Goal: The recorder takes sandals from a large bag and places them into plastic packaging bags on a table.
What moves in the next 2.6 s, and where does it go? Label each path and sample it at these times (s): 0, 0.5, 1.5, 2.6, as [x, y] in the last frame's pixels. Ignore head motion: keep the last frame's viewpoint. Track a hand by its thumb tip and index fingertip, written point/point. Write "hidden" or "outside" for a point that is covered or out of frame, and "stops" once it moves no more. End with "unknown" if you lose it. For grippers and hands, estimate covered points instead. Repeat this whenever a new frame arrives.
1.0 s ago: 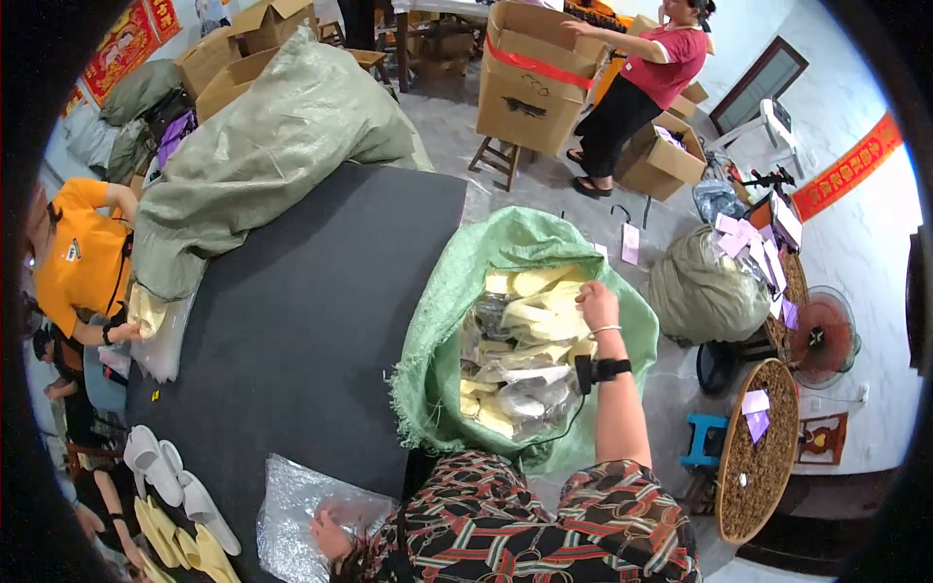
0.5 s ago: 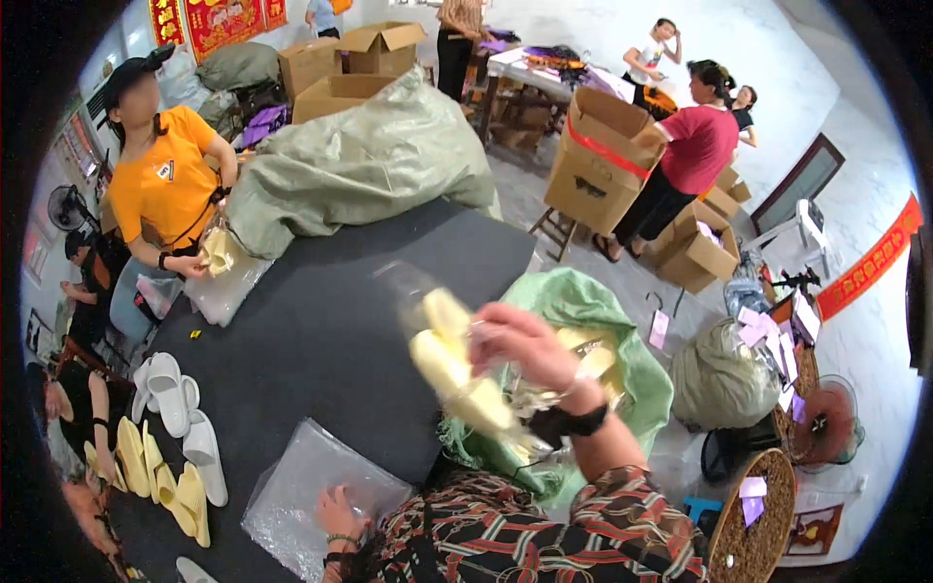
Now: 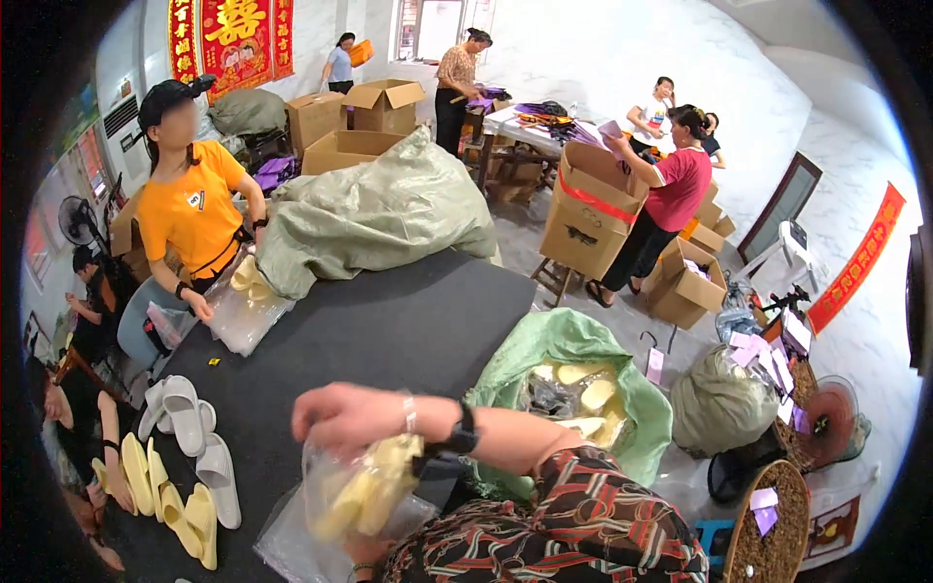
pair of yellow sandals in clear plastic wrap: [367, 488] [314, 490] [346, 512] [344, 522]
left hand: [395, 536]/[364, 511] [397, 538]/[367, 510] [405, 549]/[406, 539] [296, 548]/[302, 549]
right hand: [313, 442]/[301, 438] [325, 433]/[320, 420] [431, 516]/[436, 513] [430, 507]/[441, 504]

